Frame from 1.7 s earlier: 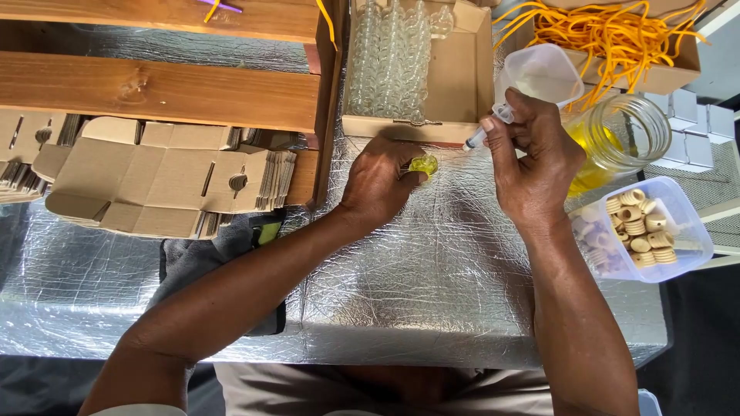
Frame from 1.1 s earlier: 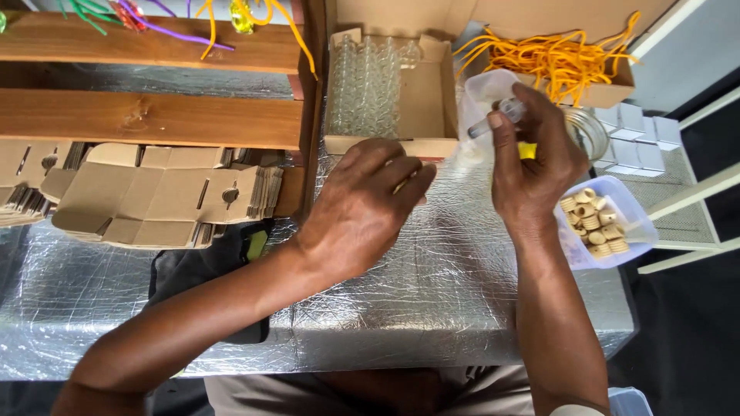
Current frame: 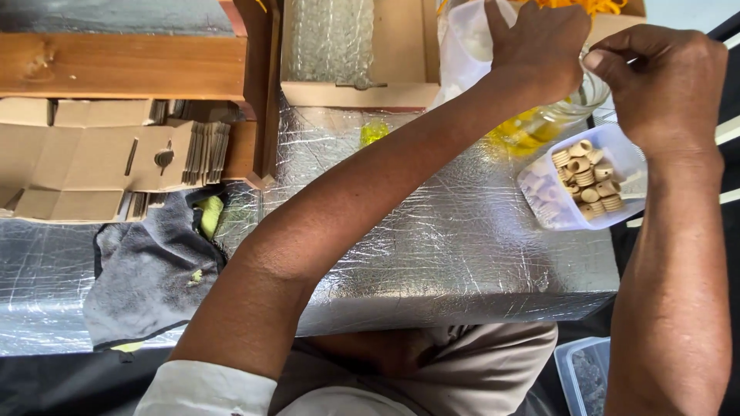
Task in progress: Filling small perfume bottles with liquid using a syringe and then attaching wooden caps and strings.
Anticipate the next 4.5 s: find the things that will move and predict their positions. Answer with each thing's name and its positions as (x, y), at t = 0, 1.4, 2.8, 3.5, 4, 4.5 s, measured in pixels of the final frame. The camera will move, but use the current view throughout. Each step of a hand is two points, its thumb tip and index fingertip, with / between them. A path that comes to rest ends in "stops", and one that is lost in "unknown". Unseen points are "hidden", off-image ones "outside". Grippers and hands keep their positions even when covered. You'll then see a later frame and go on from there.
clear plastic syringe: (585, 55) (591, 54) (639, 62) (653, 62) (612, 61) (431, 70)
left hand: (551, 66)/(574, 53) (566, 79)/(567, 76) (604, 97)/(568, 84) (432, 54)/(456, 53) (384, 153)/(370, 110) (379, 135)/(381, 120)
right hand: (587, 55)/(598, 46) (589, 64)/(595, 69) (690, 25)/(678, 42) (660, 45)/(712, 23) (656, 26)/(669, 18) (448, 44)/(476, 13)

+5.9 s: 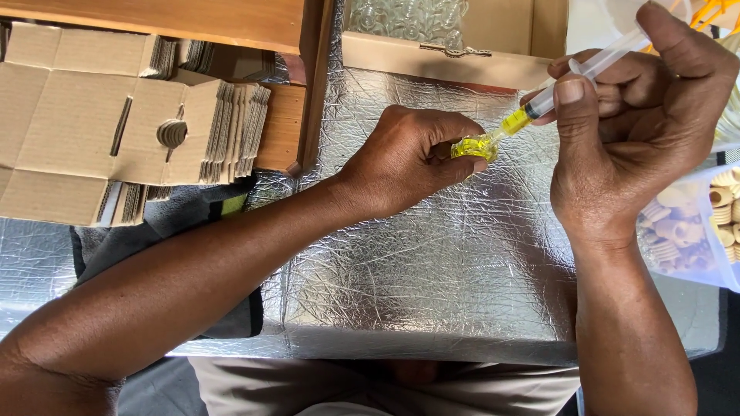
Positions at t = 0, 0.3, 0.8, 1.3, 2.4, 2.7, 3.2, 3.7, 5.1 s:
clear plastic syringe: (572, 81) (573, 80) (571, 79) (569, 84) (561, 80) (561, 80) (560, 80) stops
left hand: (485, 166)/(486, 150) (488, 162)/(469, 166) (487, 165)/(487, 150) (486, 163)/(487, 152) (485, 160)/(482, 153) (487, 160)/(471, 160) (487, 161)/(471, 162) (486, 161)/(473, 161) (486, 160)/(463, 168)
right hand: (571, 71)/(647, 27) (570, 73)/(649, 24) (571, 72)/(647, 26) (560, 80)/(642, 28) (550, 80)/(625, 29) (551, 79)/(625, 28) (551, 78)/(624, 32) (552, 79)/(622, 32) (551, 78)/(617, 38)

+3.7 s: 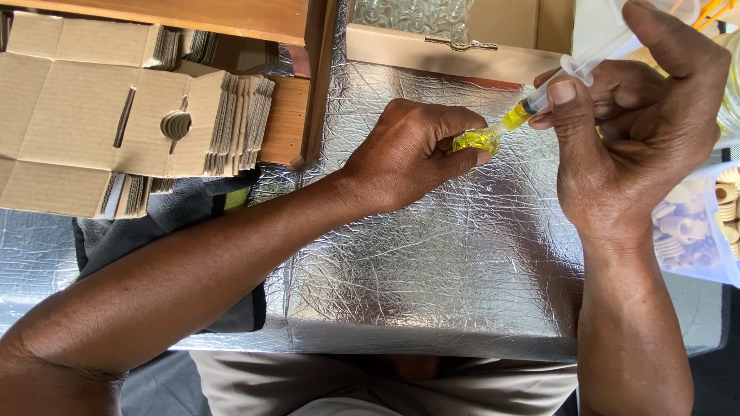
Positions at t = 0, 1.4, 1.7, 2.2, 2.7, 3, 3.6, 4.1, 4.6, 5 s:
left hand: (492, 155)/(477, 155) (491, 154)/(468, 163) (492, 155)/(462, 163) (491, 155)/(459, 163) (491, 155)/(464, 161) (491, 156)/(469, 160) (491, 155)/(459, 163) (490, 155)/(467, 161) (489, 155)/(467, 161) (491, 156)/(460, 162)
right hand: (560, 71)/(633, 23) (560, 70)/(628, 28) (559, 72)/(628, 30) (562, 70)/(626, 29) (562, 71)/(626, 30) (565, 69)/(626, 31) (563, 70)/(624, 35) (565, 69)/(619, 36) stops

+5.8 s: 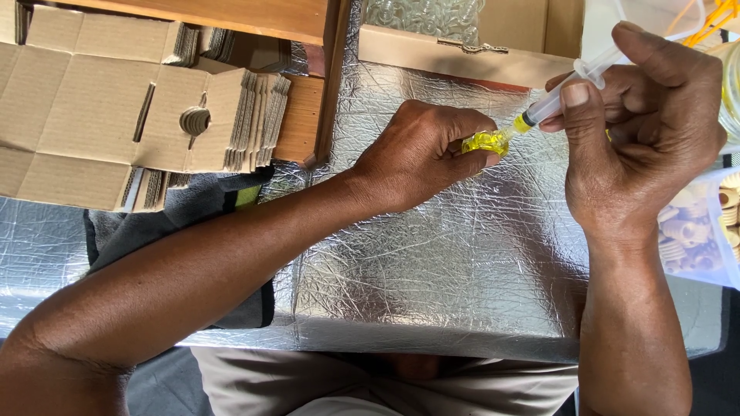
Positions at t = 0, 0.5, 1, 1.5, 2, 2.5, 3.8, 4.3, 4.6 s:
clear plastic syringe: (572, 81) (571, 82) (569, 84) (567, 87) (565, 88) (565, 88) (561, 92) (556, 102) (560, 99)
left hand: (499, 157)/(467, 162) (499, 155)/(463, 162) (497, 157)/(466, 163) (498, 155)/(462, 162) (499, 155)/(467, 162) (499, 155)/(466, 162) (500, 153)/(465, 163) (499, 157)/(477, 167) (498, 159)/(508, 139)
right hand: (580, 74)/(624, 47) (576, 77)/(622, 48) (578, 75)/(620, 50) (577, 77)/(621, 49) (575, 76)/(618, 51) (578, 78)/(617, 53) (574, 78)/(613, 54) (572, 80)/(607, 63) (573, 82)/(613, 56)

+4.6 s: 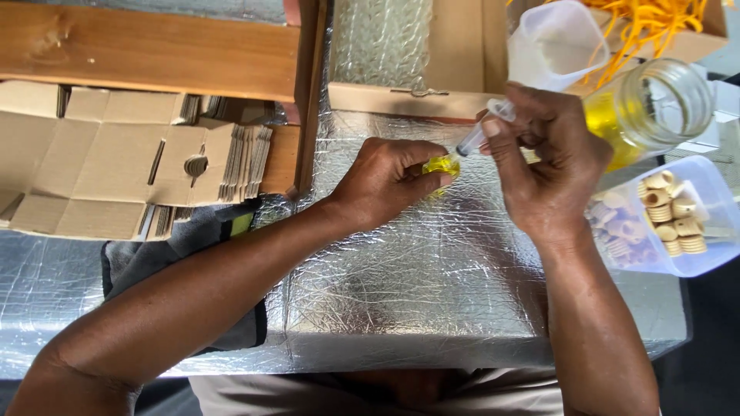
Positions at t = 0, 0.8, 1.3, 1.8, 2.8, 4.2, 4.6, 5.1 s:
clear plastic syringe: (483, 129) outside outside outside hidden hidden hidden hidden
small glass perfume bottle: (441, 168) (441, 162) (436, 158) (425, 160) stops
small translucent plastic stopper: hidden hidden hidden hidden hidden hidden (498, 102) (432, 146)
left hand: (450, 181)/(457, 164) (448, 175)/(451, 150) (444, 169)/(443, 148) (431, 169)/(434, 172) (428, 167)/(427, 155) stops
right hand: (489, 117)/(515, 95) outside outside outside (564, 74)/(546, 77) (522, 103)/(526, 106) (509, 95)/(505, 97) (435, 135)/(434, 144)

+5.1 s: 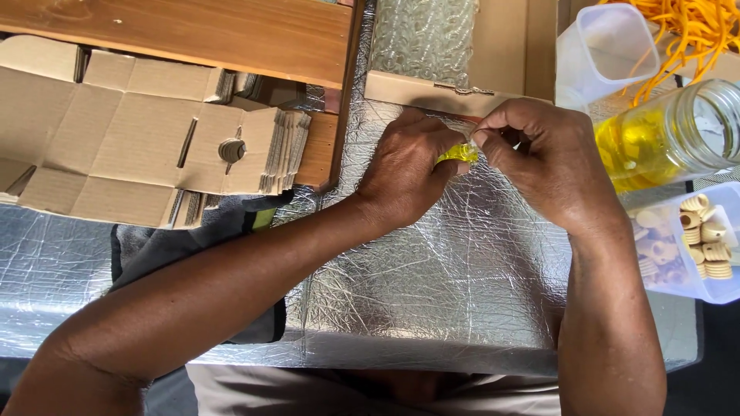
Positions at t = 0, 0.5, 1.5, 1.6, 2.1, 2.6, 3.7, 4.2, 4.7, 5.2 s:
small glass perfume bottle: (459, 154) (460, 152) (452, 127) (449, 126) (446, 121) (461, 121) (519, 227) (505, 292) (499, 302) (502, 267)
small translucent plastic stopper: (474, 144) (471, 146) (463, 119) (461, 117) hidden hidden hidden (520, 279) (512, 285) (508, 244)
left hand: (464, 168)/(467, 151) (464, 166)/(463, 155) (467, 133)/(470, 103) (459, 131)/(474, 101) (449, 130)/(458, 106) (462, 130)/(468, 109) (512, 228)/(522, 232) (506, 299)/(517, 302) (498, 303)/(509, 311) (502, 272)/(517, 277)
right hand: (479, 133)/(477, 142) (472, 137)/(478, 146) (470, 115)/(463, 119) (471, 116)/(459, 115) (461, 108)/(440, 111) (454, 126)/(438, 118) (446, 133)/(441, 138) (430, 139)/(426, 139) stops

